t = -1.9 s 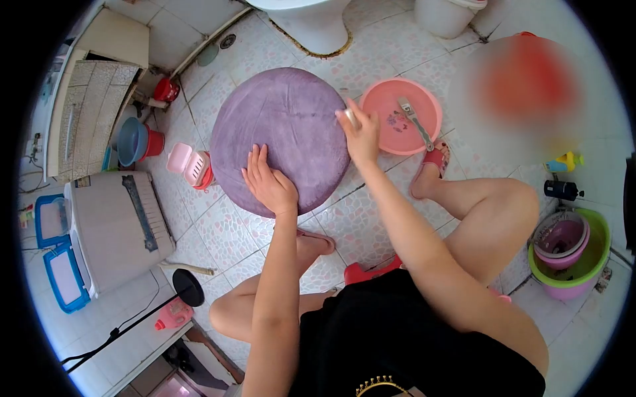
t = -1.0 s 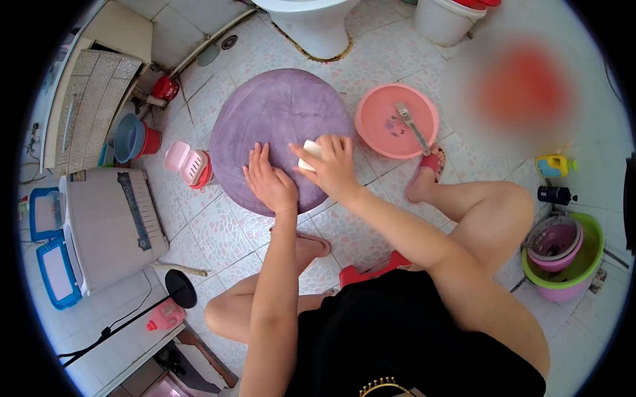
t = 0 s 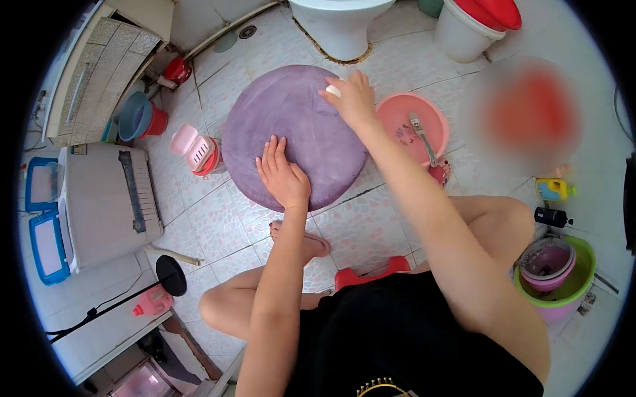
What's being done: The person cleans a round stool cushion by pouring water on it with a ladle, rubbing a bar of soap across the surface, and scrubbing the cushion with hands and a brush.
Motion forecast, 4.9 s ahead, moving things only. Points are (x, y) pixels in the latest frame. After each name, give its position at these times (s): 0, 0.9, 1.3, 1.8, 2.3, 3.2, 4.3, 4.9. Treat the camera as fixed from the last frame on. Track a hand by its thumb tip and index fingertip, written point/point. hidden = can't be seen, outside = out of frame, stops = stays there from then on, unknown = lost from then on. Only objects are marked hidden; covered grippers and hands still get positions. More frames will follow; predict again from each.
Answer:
white bar of soap: (335, 91) (356, 120) (309, 138) (295, 108) (296, 114) (291, 147) stops
left hand: (289, 163)/(283, 139) (287, 162)/(281, 140) (292, 172)/(266, 157) (293, 173)/(265, 158) unknown
right hand: (322, 94)/(328, 80) (373, 90)/(343, 93) (306, 154)/(292, 136) (284, 120)/(281, 104) (290, 129)/(278, 107) (422, 131)/(409, 126) (409, 68)/(409, 83) (235, 105)/(234, 114)

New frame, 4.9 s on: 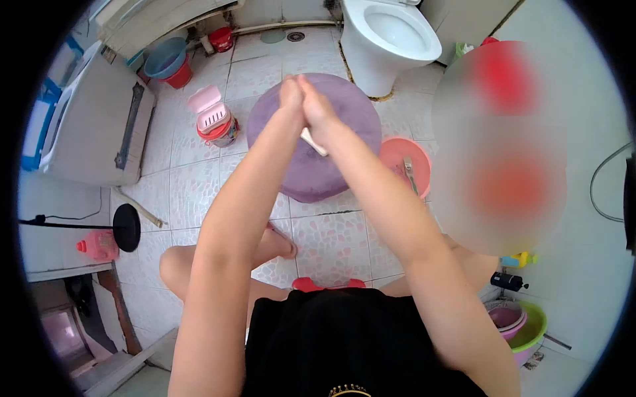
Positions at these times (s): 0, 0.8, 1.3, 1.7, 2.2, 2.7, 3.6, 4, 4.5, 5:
white bar of soap: (315, 142) (315, 142) (311, 126) (305, 108) (327, 100) (287, 96) (336, 122) (340, 142) (367, 132) (308, 180)
left hand: (290, 71)/(305, 79) (289, 93)/(285, 84) (276, 122)/(261, 105) (275, 122)/(260, 106) (263, 122)/(249, 116) (261, 127)/(246, 118) (261, 126)/(247, 118) (261, 126)/(248, 118) (262, 124)/(249, 117) (283, 128)/(276, 108)
right hand: (302, 77)/(288, 87) (312, 92)/(304, 86) (307, 137)/(297, 119) (297, 118)/(291, 103) (318, 108)/(316, 92) (277, 107)/(275, 90) (326, 128)/(328, 114) (332, 155)/(327, 139) (356, 136)/(362, 121) (300, 188)/(297, 172)

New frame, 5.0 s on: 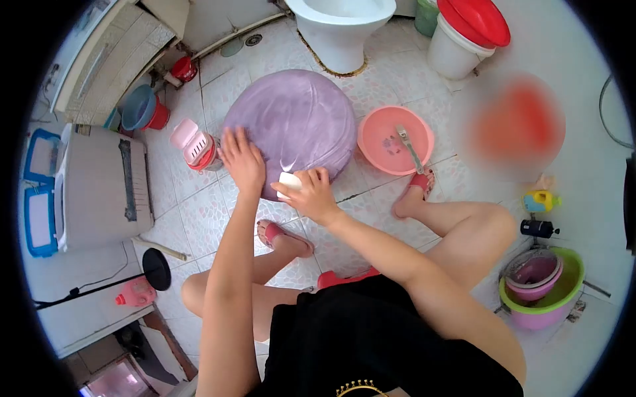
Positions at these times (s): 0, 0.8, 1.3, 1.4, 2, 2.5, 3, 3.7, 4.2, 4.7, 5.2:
white bar of soap: (289, 186) (358, 94) (372, 149) (372, 152) (352, 91) (366, 141) (342, 152) (355, 93) (323, 161) (355, 129) (363, 124)
left hand: (251, 144)/(238, 127) (343, 143)/(340, 118) (345, 142)/(342, 118) unknown
right hand: (284, 197)/(273, 184) (352, 89)/(347, 87) (365, 145)/(375, 137) (360, 152)/(374, 141) (345, 87)/(350, 84) (352, 140)/(364, 128) (327, 161)/(332, 139) (341, 96)/(347, 82) (308, 170)/(312, 150) (337, 130)/(348, 115) (346, 127)/(356, 109)

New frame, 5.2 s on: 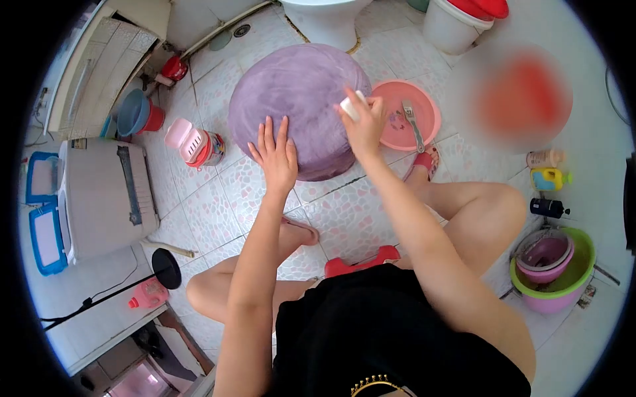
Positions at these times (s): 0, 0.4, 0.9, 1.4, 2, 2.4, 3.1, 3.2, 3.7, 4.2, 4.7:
white bar of soap: (354, 105) (303, 156) (295, 160) (313, 162) (311, 164) (240, 147) (254, 132) (257, 136) (268, 180) (266, 192) (228, 164)
left hand: (290, 142)/(285, 120) (262, 146)/(265, 125) (280, 180)/(287, 173) (275, 180)/(299, 166) (303, 176)/(296, 169) (230, 152)/(217, 145) (243, 130)/(231, 134) (247, 135)/(234, 139) (223, 186)/(229, 169) (227, 193)/(236, 197) (210, 167)/(215, 163)
right hand: (336, 110)/(345, 91) (284, 171)/(275, 152) (266, 172)/(263, 150) (290, 137)/(282, 122) (294, 143)/(287, 119) (292, 144)/(284, 119) unknown

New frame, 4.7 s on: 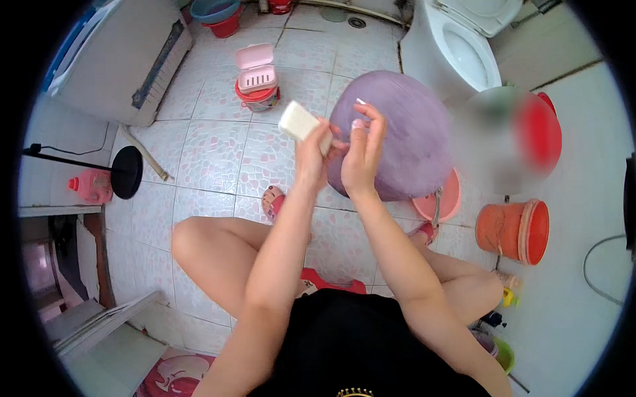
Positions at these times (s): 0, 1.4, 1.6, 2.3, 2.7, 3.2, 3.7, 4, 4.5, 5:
white bar of soap: (304, 127) (255, 77) stops
left hand: (325, 122)/(327, 123) (280, 82)/(275, 78) (331, 87)/(326, 79) (374, 107)/(359, 84) (432, 185)/(441, 163) (471, 195)/(475, 189) (467, 154)/(468, 147) (464, 129)/(478, 128) (433, 96)/(435, 106) (472, 90)/(466, 105)
right hand: (357, 123)/(358, 110) (318, 132)/(321, 111) (369, 143)/(380, 121) (396, 187)/(413, 167) (457, 200)/(450, 192) (429, 185)/(426, 180) (458, 166)/(456, 164) (482, 134)/(482, 135) (436, 100)/(415, 99) (459, 92)/(441, 91)

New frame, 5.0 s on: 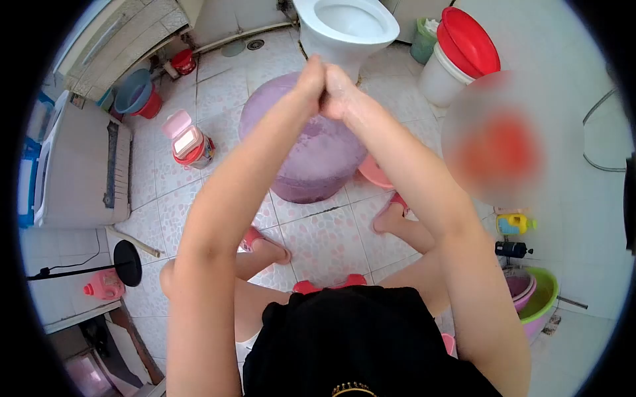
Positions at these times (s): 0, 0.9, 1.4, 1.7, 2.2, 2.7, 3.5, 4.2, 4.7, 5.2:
left hand: (320, 53)/(334, 67) (388, 81)/(384, 79) (372, 152)/(368, 147) (359, 157)/(358, 157) (380, 138)/(390, 139) (358, 151)/(358, 151) (382, 139)/(391, 141) (357, 158)/(366, 154) (379, 154)/(383, 154) (359, 157)/(361, 157)
right hand: (313, 62)/(298, 73) (375, 77)/(365, 82) (372, 159)/(371, 157) (382, 150)/(386, 145) (372, 136)/(368, 135) (380, 146)/(386, 141) (375, 139)/(374, 134) (377, 150)/(371, 150) (377, 160)/(375, 161) (373, 146)/(371, 147)

